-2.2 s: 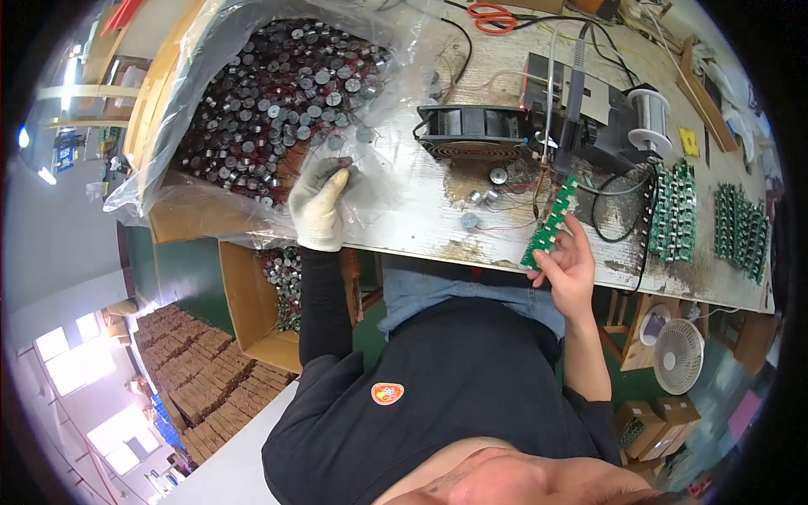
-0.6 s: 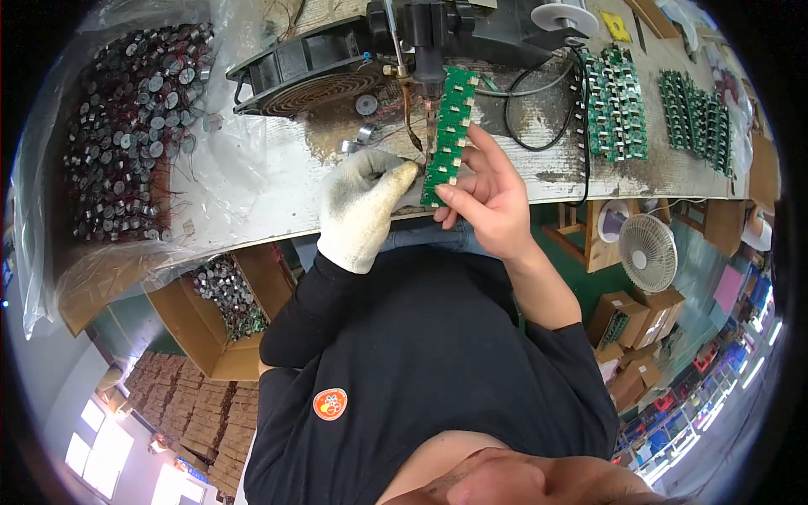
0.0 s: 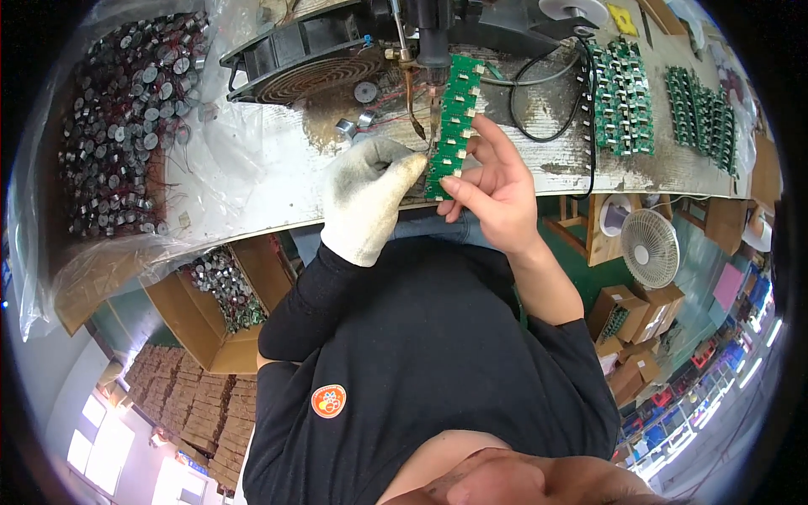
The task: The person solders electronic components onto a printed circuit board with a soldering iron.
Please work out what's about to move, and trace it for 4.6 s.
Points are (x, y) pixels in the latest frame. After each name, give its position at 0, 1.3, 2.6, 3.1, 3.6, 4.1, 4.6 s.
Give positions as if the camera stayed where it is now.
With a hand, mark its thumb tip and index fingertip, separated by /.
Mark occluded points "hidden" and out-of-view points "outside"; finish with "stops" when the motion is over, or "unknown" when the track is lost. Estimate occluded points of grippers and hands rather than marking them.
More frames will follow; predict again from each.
small round motor with wires: hidden hidden (149, 166) (172, 151) hidden hidden hidden
left hand: (414, 158)/(415, 163) (417, 165)/(417, 167) (158, 157)/(144, 155) (177, 150)/(171, 144) (327, 182)/(329, 172) (375, 177)/(376, 159) (411, 172)/(404, 172)

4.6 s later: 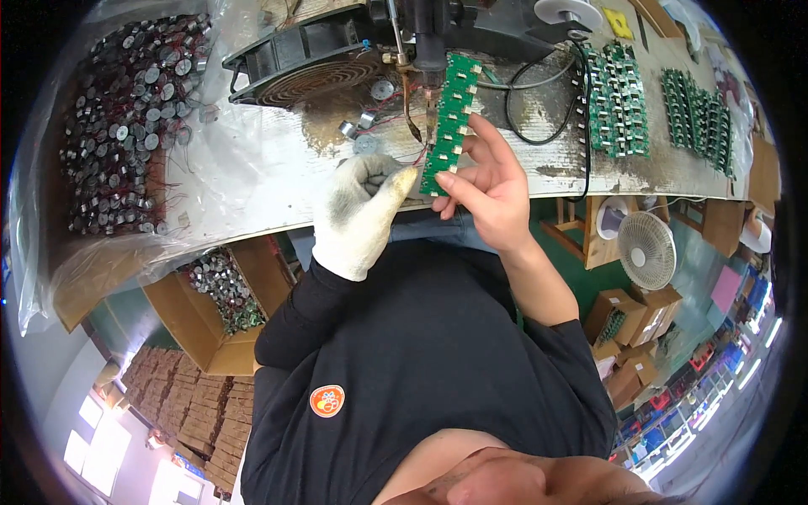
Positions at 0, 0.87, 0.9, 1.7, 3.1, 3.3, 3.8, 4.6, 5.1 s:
green circuit board strip: (451, 125) (460, 109) (460, 109) (459, 112) (460, 113) (460, 119) (464, 108) (469, 100) (468, 102)
small round motor with wires: hidden hidden hidden hidden hidden hidden hidden (201, 110) (212, 164)
left hand: (407, 174)/(401, 174) (415, 163)/(405, 170) (415, 163)/(405, 170) (414, 164)/(406, 171) (416, 157)/(407, 168) (413, 163)/(404, 169) (378, 184)/(357, 141) (222, 103)/(201, 109) (203, 159)/(202, 150)
right hand: (448, 180)/(465, 115) (453, 166)/(474, 102) (453, 166)/(474, 101) (450, 169)/(473, 104) (451, 172)/(475, 107) (451, 176)/(475, 111) (453, 164)/(480, 103) (459, 147)/(484, 99) (456, 148)/(481, 101)

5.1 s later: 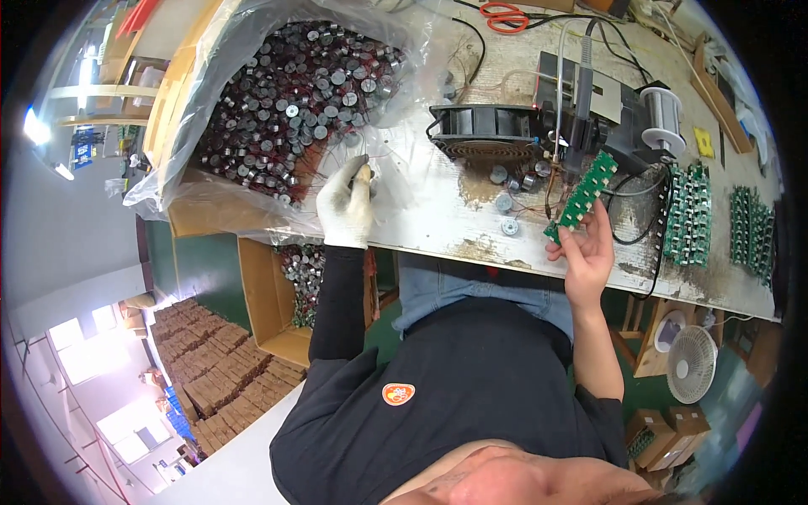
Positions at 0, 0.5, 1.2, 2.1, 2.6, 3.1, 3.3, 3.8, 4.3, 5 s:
green circuit board strip: (581, 198) (583, 199) (579, 200) (584, 194) (586, 197) (583, 197) (583, 197) (581, 199) (584, 236) (484, 312)
small round motor with wires: (370, 175) (391, 196) hidden hidden hidden hidden hidden hidden (520, 233) hidden
left hand: (366, 168)/(364, 161) (384, 176)/(386, 168) (515, 228)/(509, 228) (531, 232)/(531, 233) (531, 235)/(530, 233) (527, 238)/(527, 237) (532, 234)/(533, 236) (531, 236)/(532, 239) (520, 288)/(514, 260) (508, 325)/(511, 318)
right hand: (565, 232)/(590, 199) (565, 236)/(592, 201) (563, 239)/(589, 197) (568, 233)/(595, 189) (569, 237)/(597, 194) (566, 238)/(593, 194) (565, 237)/(594, 193) (562, 239)/(591, 196) (569, 271)/(592, 226) (553, 318)/(547, 308)

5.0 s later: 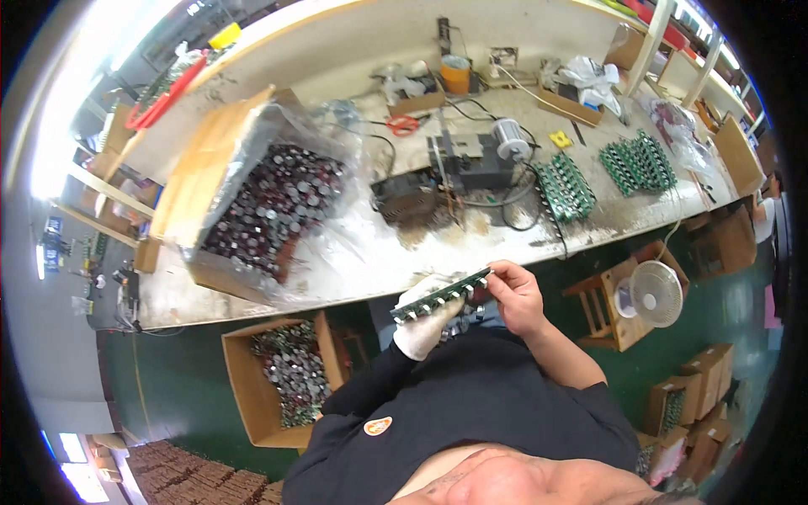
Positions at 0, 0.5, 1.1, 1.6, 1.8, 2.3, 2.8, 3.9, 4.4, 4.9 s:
green circuit board strip: (441, 295) (332, 251) (331, 238) (321, 245) (309, 241) (309, 235) (313, 232) (270, 324) (294, 406) hidden
left hand: (461, 299)/(460, 291) (343, 249)/(353, 244) (337, 243)/(339, 237) (321, 255)/(322, 244) (301, 251)/(312, 240) (293, 247)/(306, 238) (295, 246)/(304, 239) (280, 316)/(281, 314) (296, 384)/(303, 387) (317, 217)/(295, 214)
right hand: (489, 278)/(481, 273) (369, 229)/(367, 234) (353, 221)/(351, 223) (336, 231)/(336, 230) (321, 232)/(320, 231) (314, 224)/(315, 228) (308, 227)/(317, 224) (380, 287)/(373, 271) (396, 316)/(390, 308) (428, 319)/(424, 312)

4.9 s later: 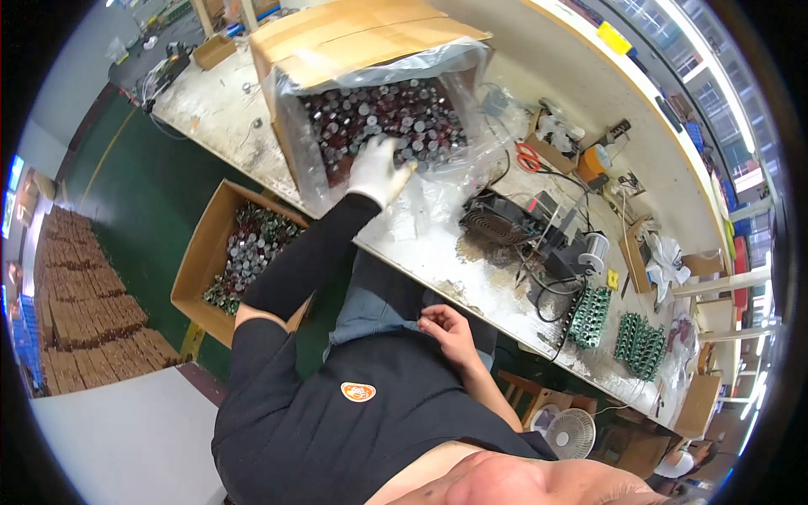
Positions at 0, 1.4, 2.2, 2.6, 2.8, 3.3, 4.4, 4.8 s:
green circuit board strip: hidden hidden (602, 324) (600, 317) (599, 315) (599, 318) (511, 321) (489, 320)
small round motor with wires: hidden hidden (415, 214) (428, 245) (427, 244) hidden (440, 265) (453, 274)
left hand: (413, 165)/(395, 144) (411, 115)/(409, 115) (426, 202)/(428, 206) (438, 245)/(438, 242) (439, 253)/(437, 251) (450, 261)/(447, 263) (469, 285)/(465, 285) (486, 296)/(481, 297)
right hand: (423, 322)/(423, 314) (429, 333)/(430, 325) (599, 328)/(604, 333) (595, 324)/(599, 326) (594, 321)/(599, 322) (597, 319)/(599, 325) (512, 314)/(521, 303) (495, 317)/(505, 301)

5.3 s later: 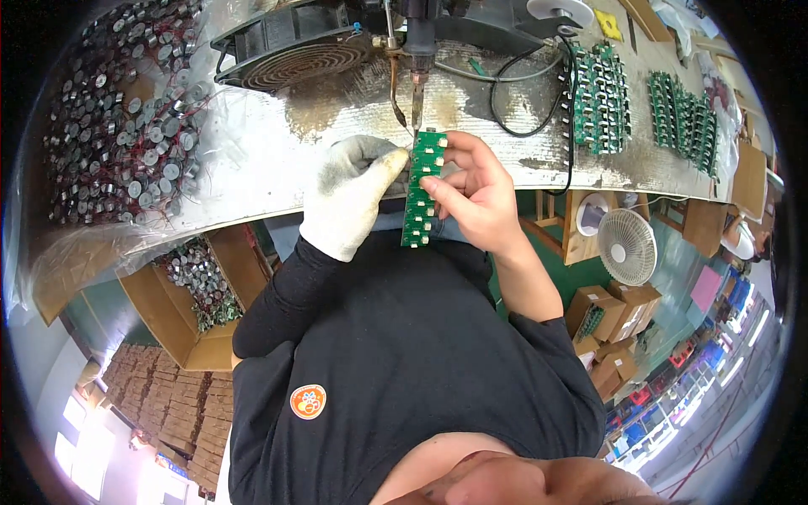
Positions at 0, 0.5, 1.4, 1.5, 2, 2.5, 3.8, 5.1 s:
green circuit board strip: (423, 187) (424, 183) (424, 187) (424, 187) (419, 185) (440, 165) (421, 178) (423, 177)
right hand: (431, 185)/(440, 139) (430, 181)/(440, 135) (429, 186)/(439, 140) (429, 185)/(440, 139) (416, 198)/(437, 135) (440, 168)/(458, 117) (426, 195)/(440, 126) (426, 194)/(445, 127)

